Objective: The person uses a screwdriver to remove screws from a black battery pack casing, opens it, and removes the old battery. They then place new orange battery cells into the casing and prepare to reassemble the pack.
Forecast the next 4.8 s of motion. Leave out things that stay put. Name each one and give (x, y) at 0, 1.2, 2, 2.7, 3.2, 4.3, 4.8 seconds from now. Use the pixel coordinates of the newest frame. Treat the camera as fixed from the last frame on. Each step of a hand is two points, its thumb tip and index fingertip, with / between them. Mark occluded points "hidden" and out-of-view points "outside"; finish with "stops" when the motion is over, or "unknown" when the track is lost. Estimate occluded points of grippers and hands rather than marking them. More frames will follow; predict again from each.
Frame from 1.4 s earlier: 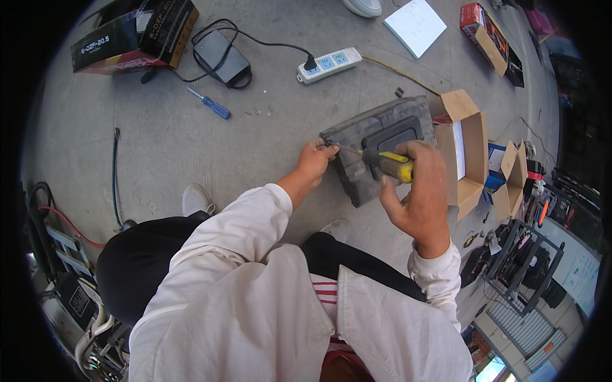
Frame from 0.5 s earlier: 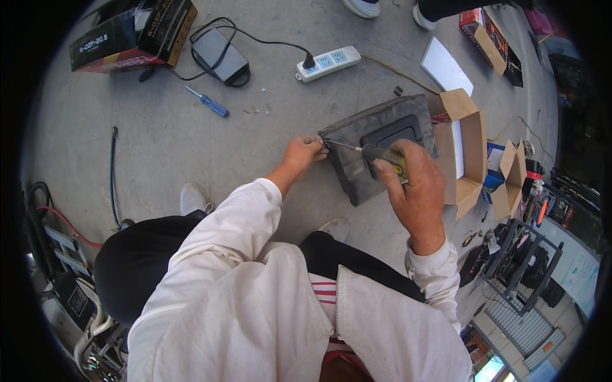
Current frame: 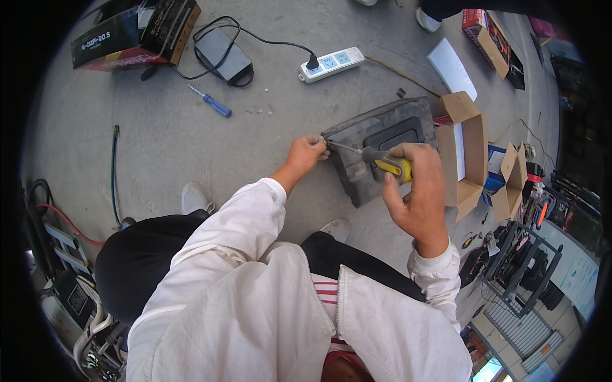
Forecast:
left hand: (325, 140)/(327, 142) (326, 142)/(326, 143) (324, 142)/(325, 143) (324, 141)/(325, 142) (324, 142)/(325, 142) (294, 133)/(299, 136) (322, 140)/(326, 141)
right hand: (388, 175)/(398, 151) (383, 178)/(390, 157) (385, 180)/(390, 156) (381, 179)/(390, 157) (390, 173)/(399, 153) (389, 171)/(400, 155) (398, 172)/(409, 158)

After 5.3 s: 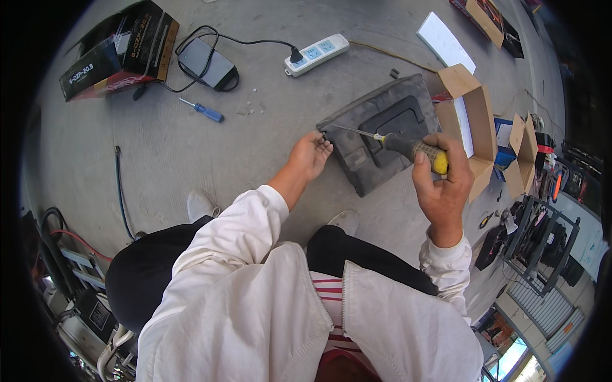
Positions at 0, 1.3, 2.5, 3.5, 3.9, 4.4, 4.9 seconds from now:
yellow and black screwdriver: (399, 144) (411, 155) (499, 139) hidden hidden (411, 209) (411, 209)
black battery case lid: (381, 126) (381, 126) (381, 126) (400, 144) (411, 154) (420, 146) (439, 161)
left hand: (318, 132)/(319, 135) (315, 129)/(312, 129) (291, 120)/(283, 119) (393, 179)/(388, 152) (408, 155)/(398, 134) (419, 198)/(420, 154) (410, 240)/(421, 205)
right hand: (417, 157)/(428, 142) (414, 162)/(425, 150) (491, 172)/(480, 150) (416, 175)/(394, 163) (439, 191)/(428, 178) (430, 175)/(409, 167) (437, 184)/(455, 170)

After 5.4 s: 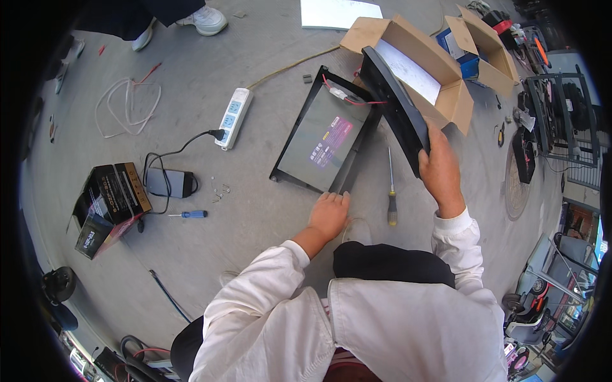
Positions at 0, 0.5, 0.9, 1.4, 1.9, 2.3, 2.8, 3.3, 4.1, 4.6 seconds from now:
black battery case lid: (397, 108) (381, 119) (385, 126) stops
black battery case tub: (327, 134) (307, 172) (300, 185) (308, 198) stops
green battery with pink label: (325, 137) (302, 175) (300, 183) (306, 196) (306, 196) (306, 196) (306, 196) (306, 196) (306, 196) (299, 193)
left hand: (348, 215)/(345, 196) (294, 236)/(293, 238) (312, 226)/(304, 224) (334, 147)/(340, 133) (339, 146)/(339, 140) (337, 152)/(336, 147) (342, 148)/(337, 145) (330, 148)/(330, 139) (302, 232)/(285, 191) (280, 210)/(247, 199)
right hand: (428, 150)/(428, 118) (426, 131)/(419, 115) (356, 163)/(356, 139) (349, 146)/(346, 138) (350, 146)/(347, 139) (347, 154)/(347, 142) (349, 150)/(347, 143) (371, 142)/(370, 137) (325, 197)/(317, 170) (316, 142)/(312, 129)

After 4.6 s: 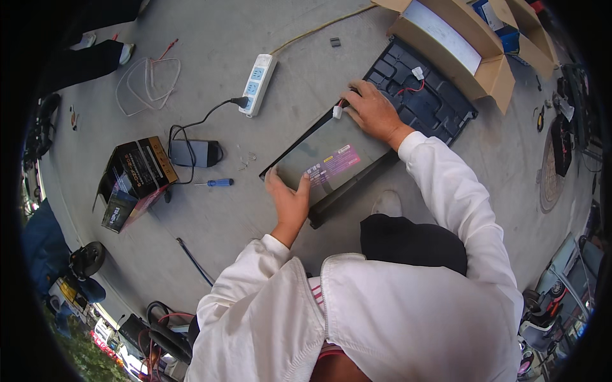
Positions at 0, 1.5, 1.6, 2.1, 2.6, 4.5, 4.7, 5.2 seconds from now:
green battery with pink label: (330, 159) (332, 158) (331, 159) (333, 180) (471, 180) hidden hidden hidden
left hand: (309, 177)/(275, 165) (283, 168)/(300, 168) (284, 168)/(302, 168) (274, 169)/(298, 164) (385, 151)/(396, 143) (308, 18)/outside (266, 141)/(240, 127) (297, 194)/(298, 196)
right hand: (349, 108)/(344, 93) (349, 114)/(346, 108) (348, 114)/(346, 109) (341, 168)/(339, 158) (581, 303)/(583, 279) (459, 276)/(461, 281) (476, 242)/(484, 246) (390, 138)/(394, 129)

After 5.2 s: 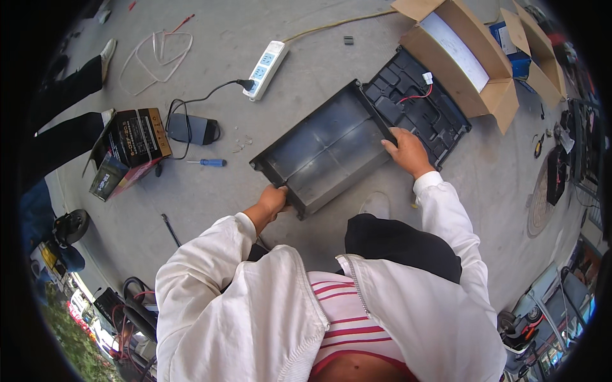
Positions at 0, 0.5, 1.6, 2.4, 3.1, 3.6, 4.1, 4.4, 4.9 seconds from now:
black battery case lid: (417, 105) (417, 105) (417, 105) (417, 105) (402, 113) (461, 60) (426, 5) outside outside
black battery case tub: (323, 150) (288, 167) (299, 165) (222, 47) outside (258, 2) (264, 4) stops
cardboard box with white foam inside: (456, 57) (456, 57) (456, 57) (452, 54) (501, 135) stops
left hand: (286, 185)/(287, 187) (247, 173)/(257, 169) (216, 186)/(230, 184) (137, 140)/(159, 130) (174, 45)/(192, 59) (222, 59)/(229, 60) (199, 22)/(198, 24) (138, 42)/(139, 43) (131, 237)/(143, 236)
right hand: (385, 140)/(390, 132) (390, 157)/(397, 160) (394, 137)/(391, 126) (467, 98)/(472, 98) (431, 148)/(435, 154) (510, 101)/(505, 109) (476, 17)/(481, 29) outside outside

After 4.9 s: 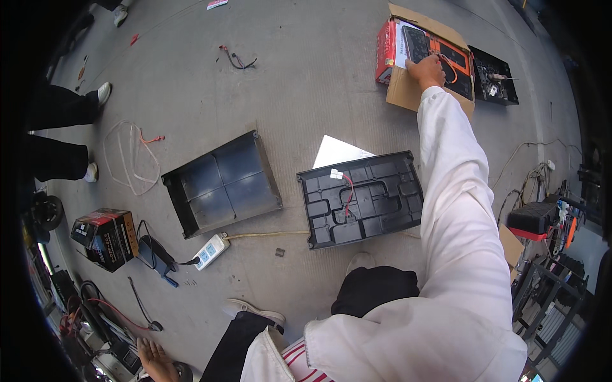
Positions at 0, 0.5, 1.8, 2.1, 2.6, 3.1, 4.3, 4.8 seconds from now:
red cardboard box of orange batteries: (426, 59) (426, 59) (426, 59) (426, 59) (427, 59) (428, 58) (425, 108) (425, 108)
smartphone in red case: (416, 44) (518, 162) (496, 255) stops
left hand: (136, 346)/(137, 336) (119, 257)/(122, 243) (132, 275)/(133, 258) (133, 275)/(135, 257) (144, 306)/(144, 294) (146, 306)/(145, 293) (143, 287)/(142, 271) (155, 269)/(156, 255)
right hand: (405, 62)/(436, 59) (502, 156)/(484, 154) (467, 248)/(474, 240) (444, 139)/(456, 120) (425, 89)/(422, 88) (422, 89)/(420, 90) (342, 151)/(352, 139) (434, 136)/(443, 130)

